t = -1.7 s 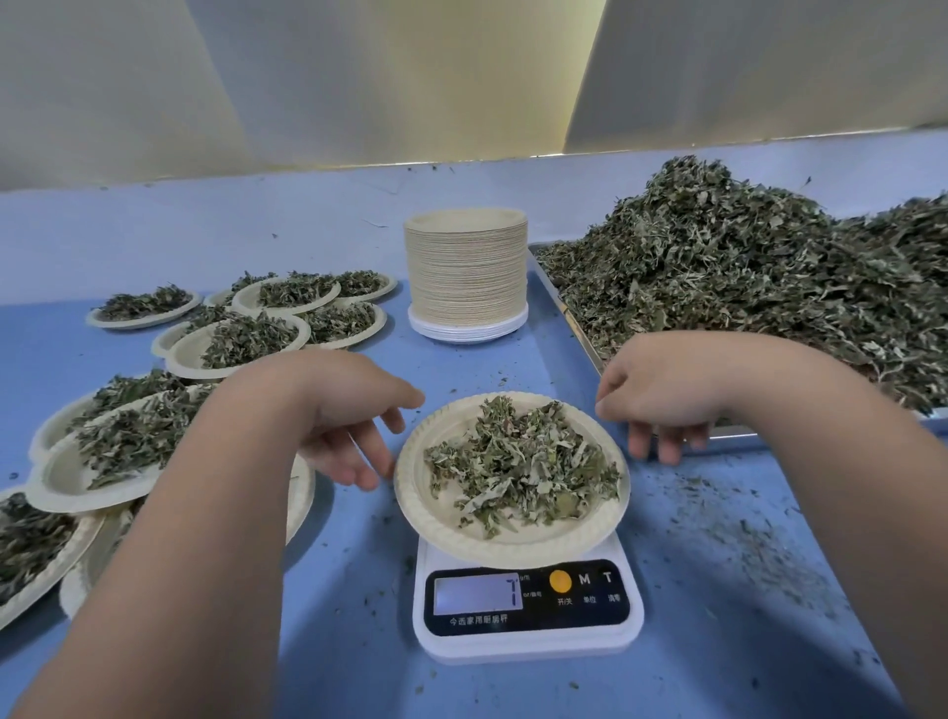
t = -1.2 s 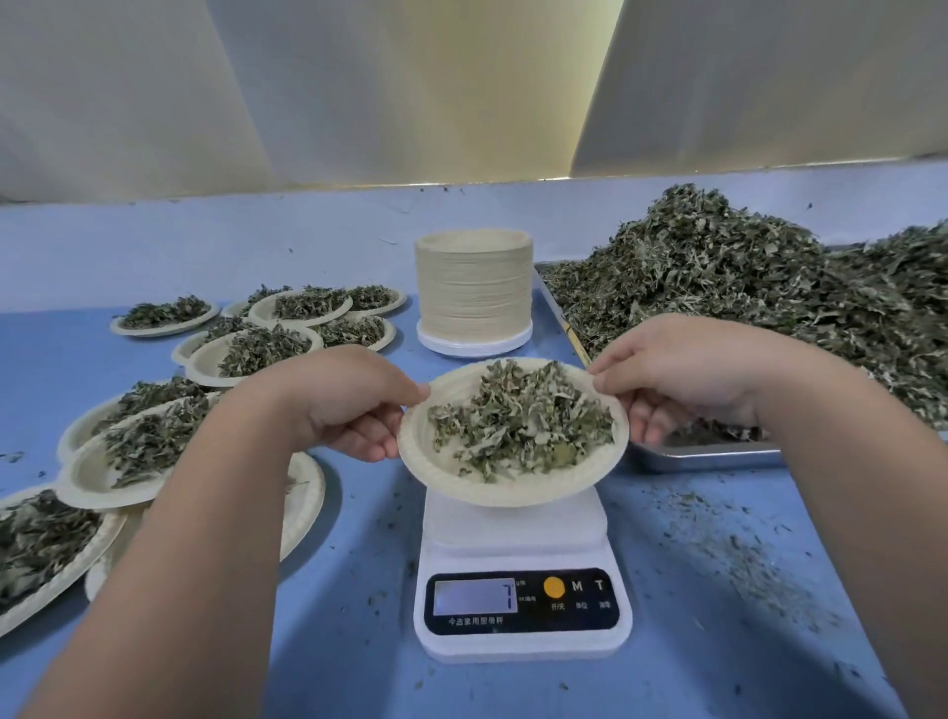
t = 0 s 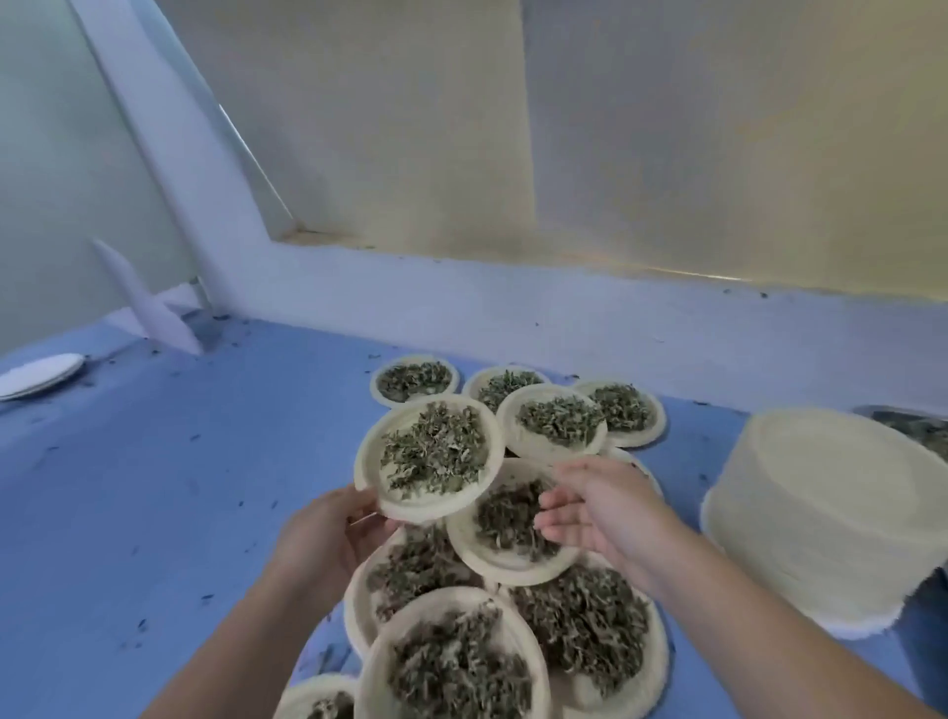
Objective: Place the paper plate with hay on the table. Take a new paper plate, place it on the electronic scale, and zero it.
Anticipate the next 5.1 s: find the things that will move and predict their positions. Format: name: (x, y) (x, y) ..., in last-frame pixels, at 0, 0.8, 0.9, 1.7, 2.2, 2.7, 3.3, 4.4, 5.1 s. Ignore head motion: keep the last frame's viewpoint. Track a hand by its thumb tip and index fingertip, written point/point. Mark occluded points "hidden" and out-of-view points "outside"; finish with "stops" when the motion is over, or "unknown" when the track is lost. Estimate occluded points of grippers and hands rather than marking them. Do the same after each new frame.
paper plate with hay: (430, 455) (377, 446) stops
paper plate: (850, 467) (850, 467) (850, 467) (850, 467) (850, 467) (850, 467) (830, 457) outside outside
left hand: (379, 496)/(390, 494) (355, 481)/(356, 488) (353, 483)/(357, 496) (621, 664)/(647, 693) outside (719, 700)/(753, 715) (729, 700)/(763, 716) (718, 706)/outside (737, 711)/(760, 713)
right hand: (553, 475)/(545, 468) (536, 471)/(526, 469) (541, 473)/(531, 473) (803, 698)/(797, 699) outside (889, 519)/(891, 465) (910, 517)/(886, 524) outside outside

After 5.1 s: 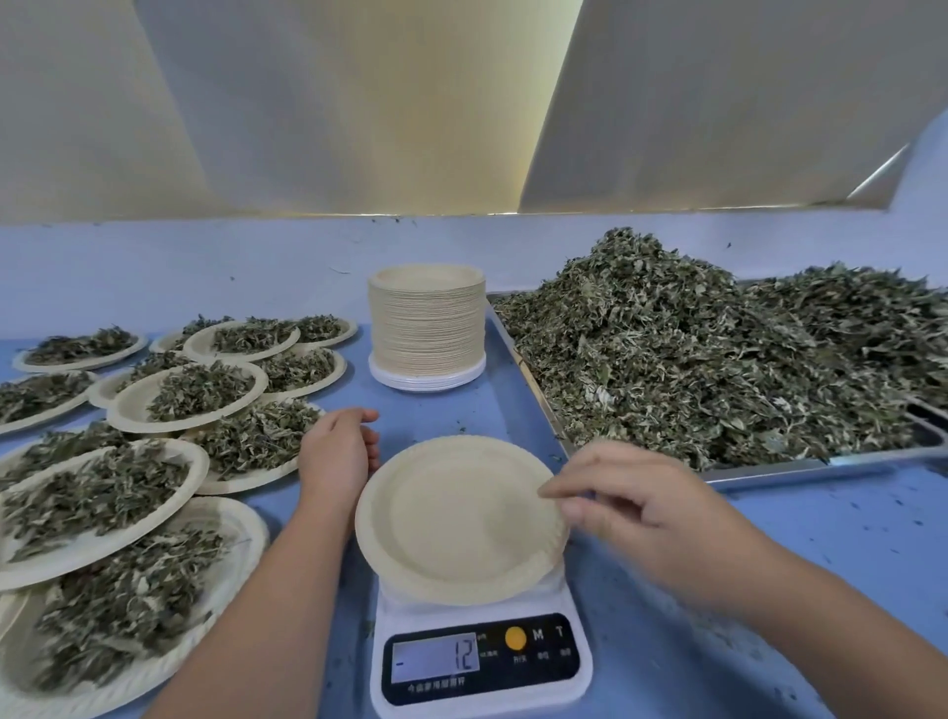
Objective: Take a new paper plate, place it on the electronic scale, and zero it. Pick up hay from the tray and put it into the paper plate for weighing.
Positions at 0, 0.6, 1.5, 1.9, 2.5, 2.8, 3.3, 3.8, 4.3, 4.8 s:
handful of hay: hidden hidden hidden hidden (604, 423) (612, 382) (473, 448) (446, 518) stops
right hand: (559, 504)/(534, 494) (547, 394)/(560, 423) (556, 436)/(589, 444) (539, 450)/(574, 463) (560, 419)/(601, 446) (572, 367)/(591, 404) (435, 437)/(452, 442) (513, 385)/(511, 397) (573, 446)/(567, 428) (581, 454)/(569, 433)

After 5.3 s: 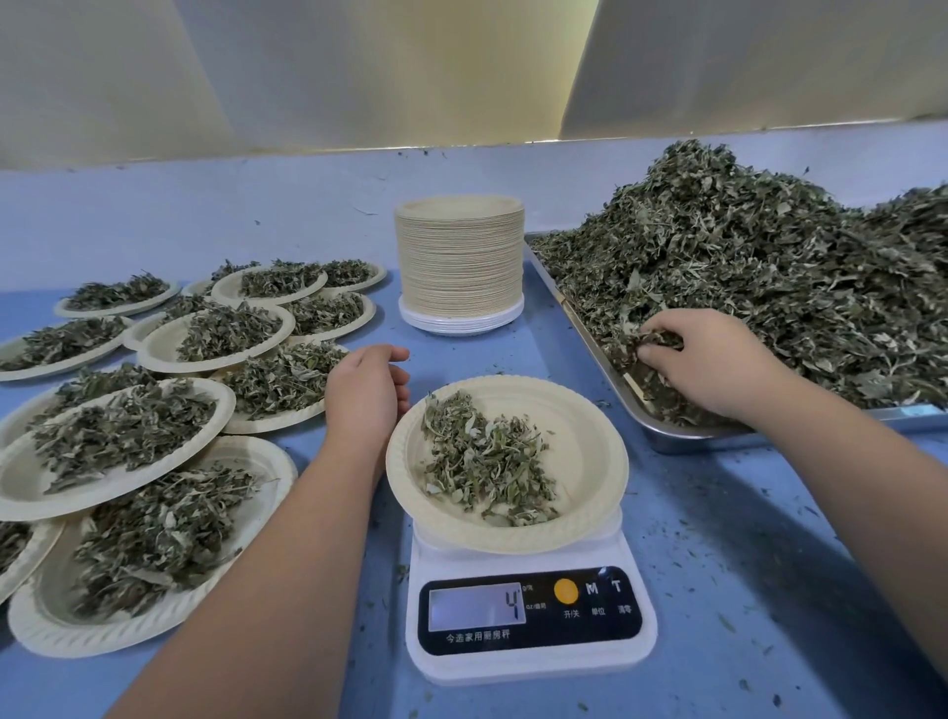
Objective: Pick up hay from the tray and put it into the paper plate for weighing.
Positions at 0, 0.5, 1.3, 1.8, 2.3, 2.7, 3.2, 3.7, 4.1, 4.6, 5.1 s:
handful of hay: (649, 342) (551, 332) (520, 427) (520, 427) (520, 427) (520, 427) (520, 427) (520, 427) (520, 427) (520, 427) hidden
right hand: (637, 343)/(634, 328) (533, 346)/(523, 331) (630, 389)/(617, 355) (632, 382)/(624, 389) (668, 339)/(630, 339) (633, 377)/(618, 390) (602, 387)/(649, 434) (608, 387)/(674, 431) (609, 392)/(669, 424) (583, 310)/(641, 350) (469, 331)/(494, 369)

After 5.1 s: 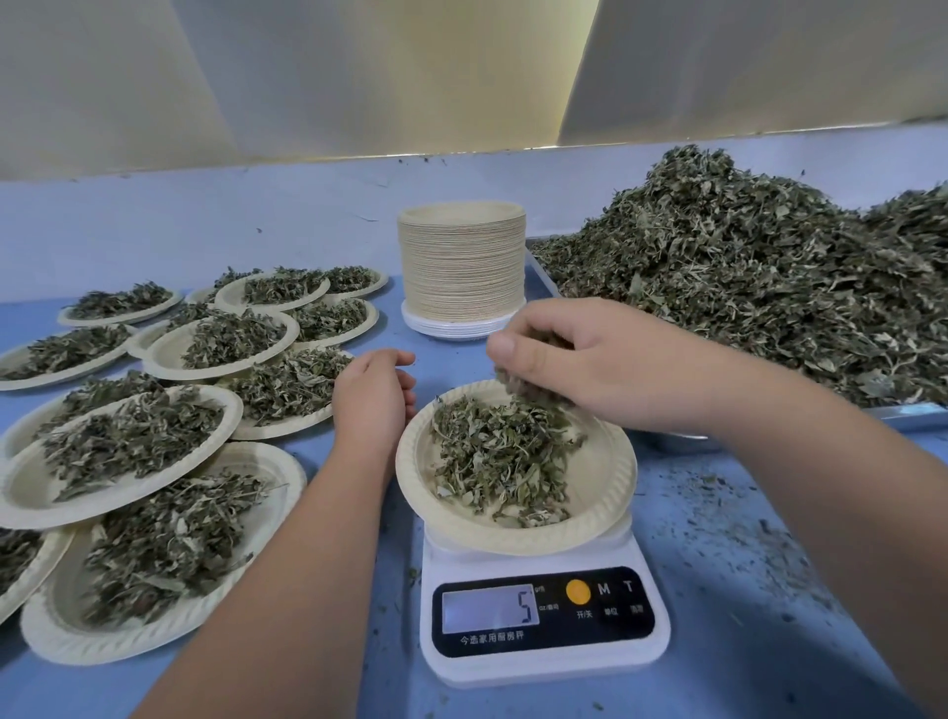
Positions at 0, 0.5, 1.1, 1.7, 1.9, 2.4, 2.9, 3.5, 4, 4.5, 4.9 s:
handful of hay: (536, 378) (536, 453) (536, 453) (536, 453) (536, 453) (536, 453) hidden hidden hidden hidden hidden
pinch of hay: hidden hidden hidden hidden hidden hidden hidden (553, 375) (554, 362) (618, 310) hidden
left hand: (394, 360)/(412, 357) (395, 361)/(413, 357) (394, 363)/(413, 359) (384, 375)/(382, 394) (401, 417)/(387, 439) (360, 385)/(366, 389) (346, 405)/(368, 407) (341, 396)/(374, 404) stops
right hand: (481, 334)/(503, 372) (553, 343)/(562, 360) (582, 357)/(593, 370) (590, 392)/(601, 408) (592, 398)/(611, 422) (539, 402)/(543, 385) (482, 500)/(487, 420) (526, 380)/(512, 399) (523, 374)/(518, 385) (616, 295)/(612, 306) (636, 341)/(648, 346)

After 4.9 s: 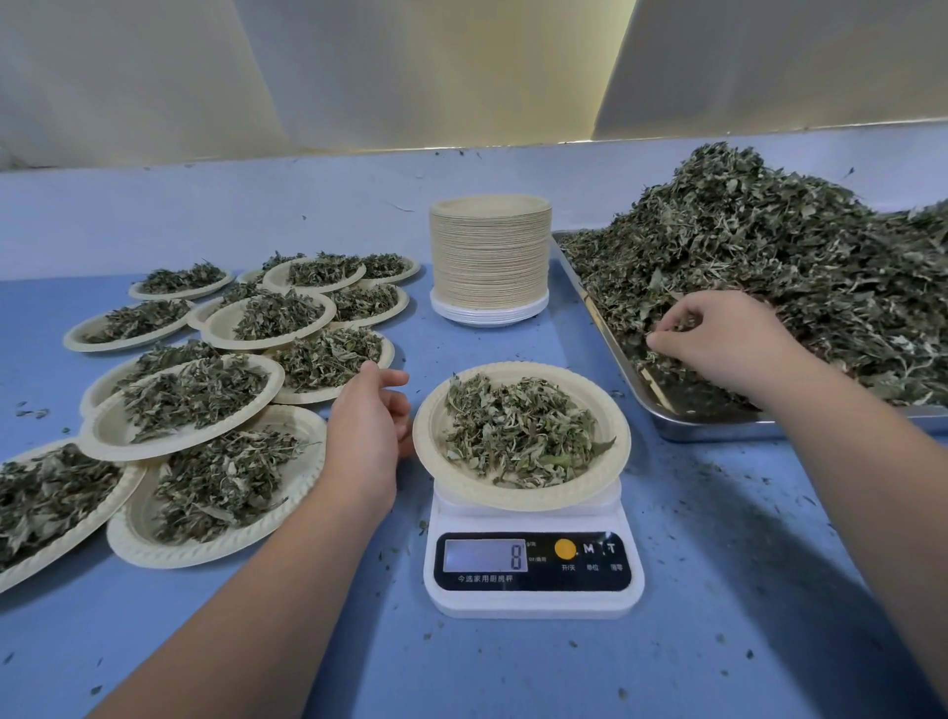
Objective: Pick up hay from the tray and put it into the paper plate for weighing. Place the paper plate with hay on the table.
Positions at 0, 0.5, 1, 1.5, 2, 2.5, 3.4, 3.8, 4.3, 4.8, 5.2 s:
paper plate: (521, 436) (521, 436) (521, 436) (520, 437) (392, 328) (31, 292) (1, 391) (40, 383) stops
left hand: (371, 367)/(403, 378) (371, 366)/(403, 379) (386, 378)/(403, 379) (414, 413)/(427, 438) (275, 309)/(302, 322) outside outside (84, 308)/(102, 301) (439, 336)/(447, 341) (424, 353)/(435, 342) (421, 348)/(431, 339)
right hand: (645, 333)/(657, 338) (633, 354)/(647, 363) (609, 330)/(619, 345) (581, 383)/(607, 417) (473, 305)/(448, 298) (216, 297)/(224, 300) (237, 315)/(235, 318) (331, 307)/(327, 313) (537, 313)/(534, 319) (486, 202)/(498, 172) (496, 206)/(503, 234)

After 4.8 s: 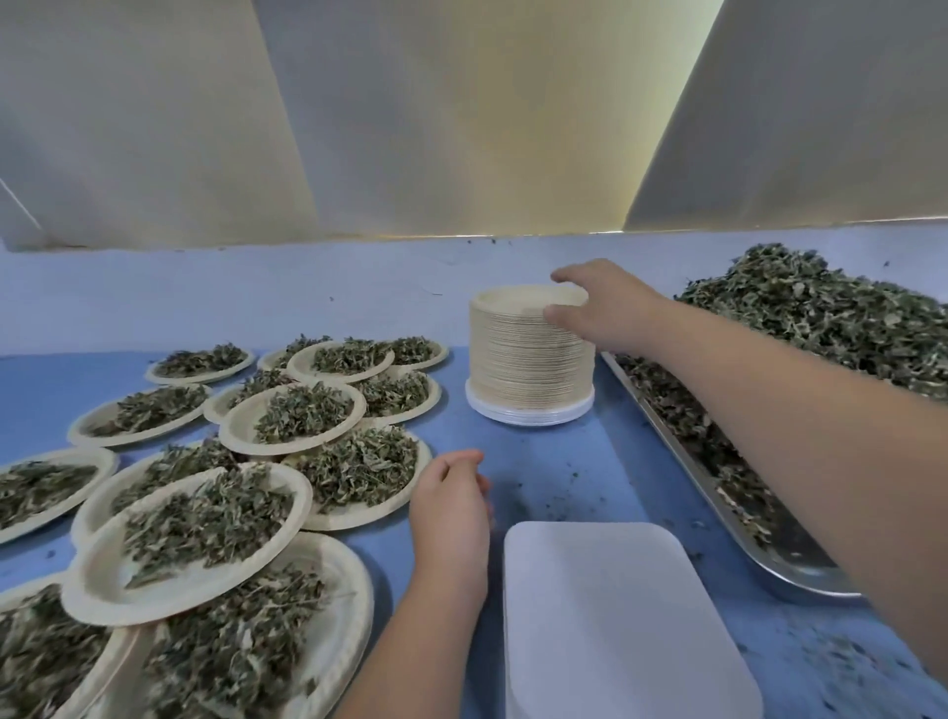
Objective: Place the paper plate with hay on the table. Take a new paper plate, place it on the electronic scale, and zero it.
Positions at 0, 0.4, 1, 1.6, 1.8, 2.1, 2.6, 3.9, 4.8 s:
paper plate: (526, 301) (519, 300) (534, 279) (533, 287) (530, 273) (528, 305) (599, 570) (612, 607) (612, 607)
right hand: (543, 303)/(551, 271) (549, 305)/(554, 332) (557, 267)/(567, 281) (581, 267)/(571, 280) (566, 265)/(564, 278) (582, 333)/(562, 333) (729, 662)/(690, 656) (734, 454)/(728, 401) (747, 489)/(741, 475)

